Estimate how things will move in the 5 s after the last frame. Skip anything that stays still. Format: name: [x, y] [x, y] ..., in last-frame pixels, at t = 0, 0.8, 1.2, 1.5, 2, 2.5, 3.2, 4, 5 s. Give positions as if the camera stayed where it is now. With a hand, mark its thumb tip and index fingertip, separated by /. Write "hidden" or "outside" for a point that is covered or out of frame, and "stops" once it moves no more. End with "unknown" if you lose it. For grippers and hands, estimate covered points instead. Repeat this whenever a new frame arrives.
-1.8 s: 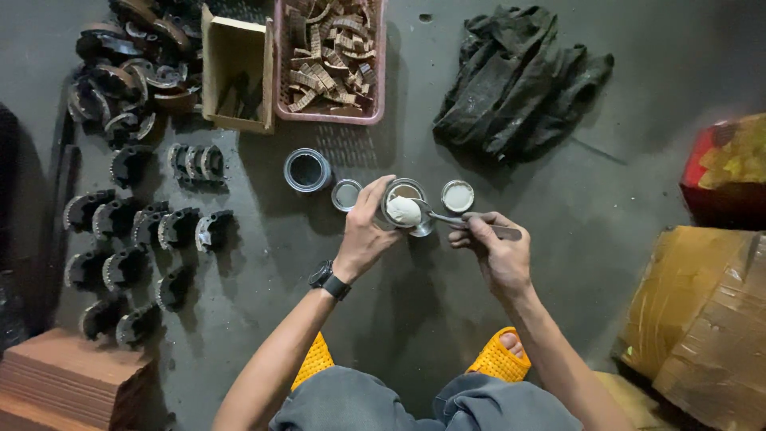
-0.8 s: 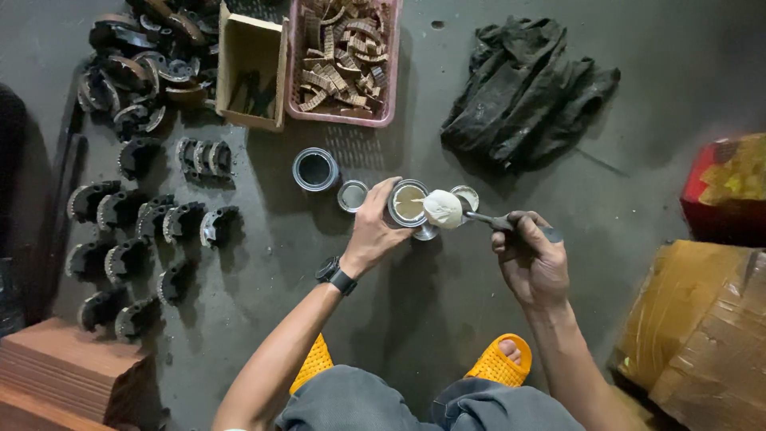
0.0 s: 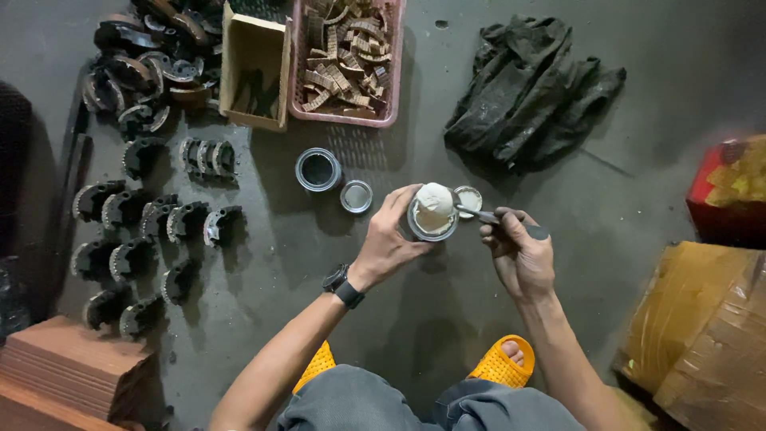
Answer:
open tin of cream-colored paste: [432, 218] [421, 186] [414, 160] [407, 154] stops
metal spoon: [476, 214] [487, 203] [495, 204] [510, 227] [465, 233] [449, 224] [409, 207] [400, 201] [404, 191]
small metal cup: [430, 226] [430, 226] [430, 226] [430, 226] [430, 226] [421, 219] [411, 213] [387, 211] [387, 211]
left hand: [435, 244]/[421, 185] [431, 207]/[415, 163] [415, 176]/[404, 134] [387, 184]/[381, 145] [391, 241]/[388, 218] [438, 243]/[455, 212] [407, 217]/[413, 203] [402, 206]/[402, 193] [222, 134]/[210, 131]
right hand: [513, 217]/[501, 214] [529, 208]/[516, 207] [539, 210]/[526, 209] [558, 229]/[543, 227] [486, 238]/[479, 232] [448, 240]/[449, 225] [408, 228]/[423, 196] [436, 224]/[438, 217] [517, 334]/[515, 336]

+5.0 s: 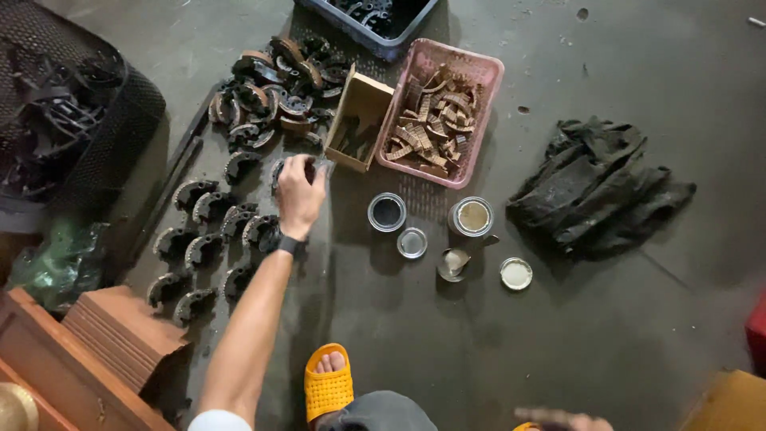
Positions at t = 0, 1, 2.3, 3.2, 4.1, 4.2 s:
thin flat metal spatula: [321, 164] [507, 243] [755, 284] [648, 272] [542, 293] [517, 302]
dark crumpled rag: [594, 189] [594, 189] [614, 206] [601, 191] stops
left hand: [325, 167]/[316, 163] [475, 278]/[480, 278] [623, 156]/[609, 159] [624, 163]/[620, 167] [516, 220]/[517, 202] [498, 238]/[503, 208]
right hand: [559, 428]/[555, 430] [520, 247]/[506, 237] [720, 287]/[720, 283] [655, 264]/[639, 262] [518, 299]/[525, 294] [499, 296]/[506, 287]

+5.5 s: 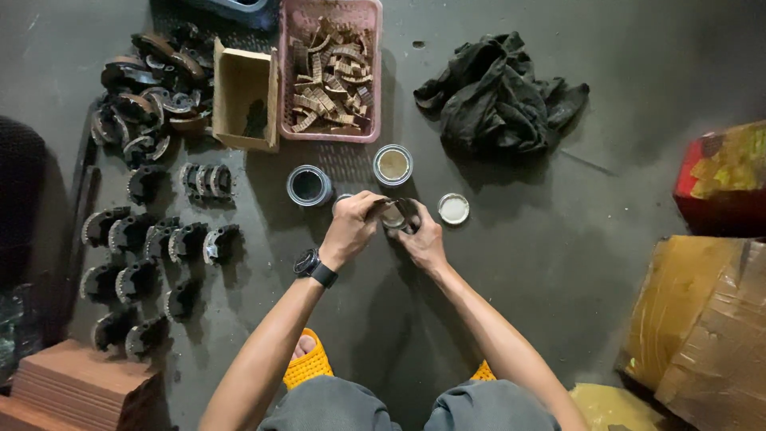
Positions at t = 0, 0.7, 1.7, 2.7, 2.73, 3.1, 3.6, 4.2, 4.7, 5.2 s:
metal spoon: [383, 208] [380, 200] [380, 201] [379, 200] [379, 200] [380, 201] [378, 204] [376, 205] [369, 206] [366, 204]
left hand: [380, 212]/[387, 201] [387, 203]/[390, 193] [391, 204]/[391, 198] [384, 204]/[386, 195] [384, 204]/[386, 196] [385, 205]/[386, 198] [383, 209]/[385, 198] [377, 211]/[381, 201] [368, 217]/[375, 201] [367, 211]/[370, 198]
right hand: [393, 230]/[411, 200] [427, 236]/[426, 217] [417, 239]/[408, 220] [415, 240]/[401, 220] [415, 240]/[401, 221] [420, 240]/[408, 217] [420, 242]/[407, 221] [420, 244]/[406, 222] [415, 242]/[408, 219] [416, 249]/[411, 224]

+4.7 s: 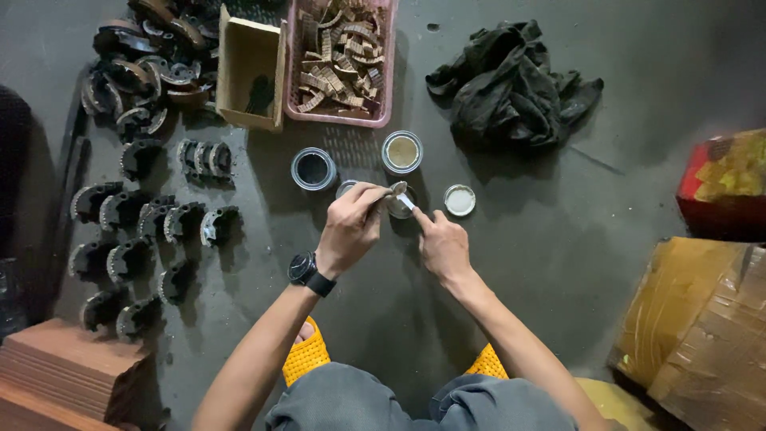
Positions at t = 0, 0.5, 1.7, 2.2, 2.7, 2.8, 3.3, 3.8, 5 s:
left hand: [380, 205]/[388, 190] [379, 199]/[384, 187] [382, 203]/[386, 189] [386, 195]/[389, 185] [383, 187]/[385, 179] [384, 185]/[387, 178] [392, 189]/[396, 184] [396, 199]/[399, 190] [387, 194]/[389, 185]
right hand: [421, 233]/[415, 209] [423, 240]/[419, 215] [422, 235]/[417, 213] [430, 232]/[425, 211] [434, 230]/[431, 214] [429, 228]/[426, 210] [421, 225]/[411, 205] [421, 225]/[413, 205] [426, 237]/[421, 215]

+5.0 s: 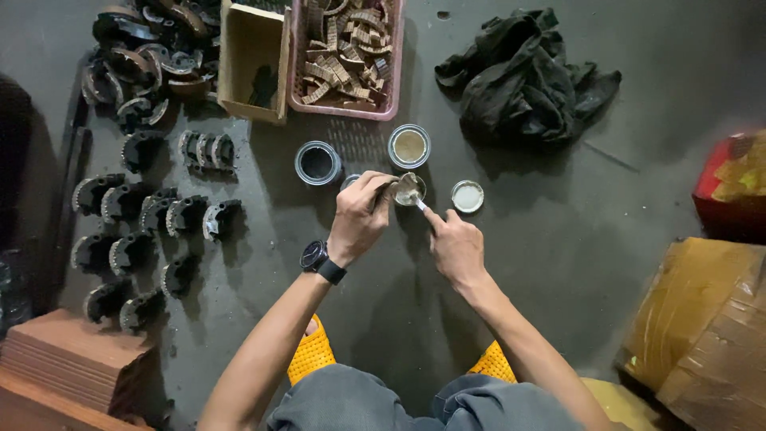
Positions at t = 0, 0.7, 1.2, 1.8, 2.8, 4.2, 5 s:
metal spoon: [390, 186] [388, 184] [388, 183] [391, 183] [394, 127] [401, 133] [397, 141]
thin flat metal spatula: [423, 207] [428, 205] [424, 203] [428, 200] [443, 190] [417, 158] [419, 161]
left hand: [393, 189]/[395, 180] [387, 188]/[389, 179] [386, 189]/[388, 180] [388, 187]/[389, 180] [394, 132]/[395, 122] [405, 137]/[406, 131] [404, 145]/[405, 134]
right hand: [431, 232]/[426, 210] [438, 231]/[434, 209] [436, 231]/[430, 210] [438, 226]/[433, 205] [448, 211]/[447, 193] [431, 177]/[424, 163] [432, 174]/[425, 168]

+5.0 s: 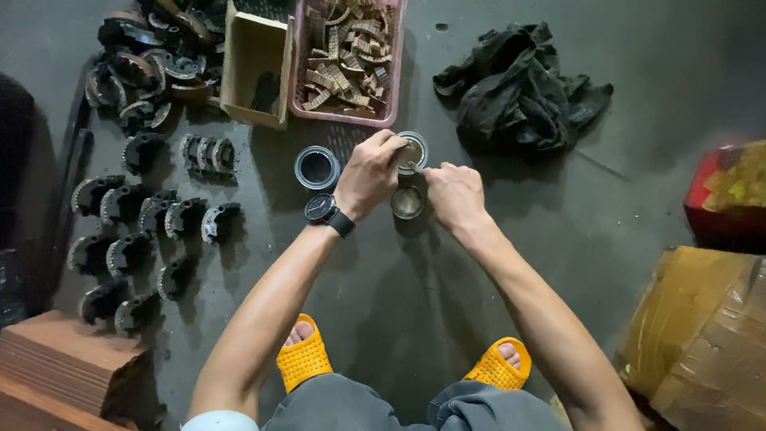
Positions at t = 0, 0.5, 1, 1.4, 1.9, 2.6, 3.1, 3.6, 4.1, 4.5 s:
thin flat metal spatula: [420, 170] [425, 154] [428, 155] [425, 160] stops
right hand: [433, 182]/[426, 176] [443, 177]/[431, 160] [440, 178]/[433, 158] [437, 182]/[427, 163] [443, 185]/[431, 171] [432, 186]/[422, 162] [431, 184]/[425, 172] [432, 180]/[428, 172] stops

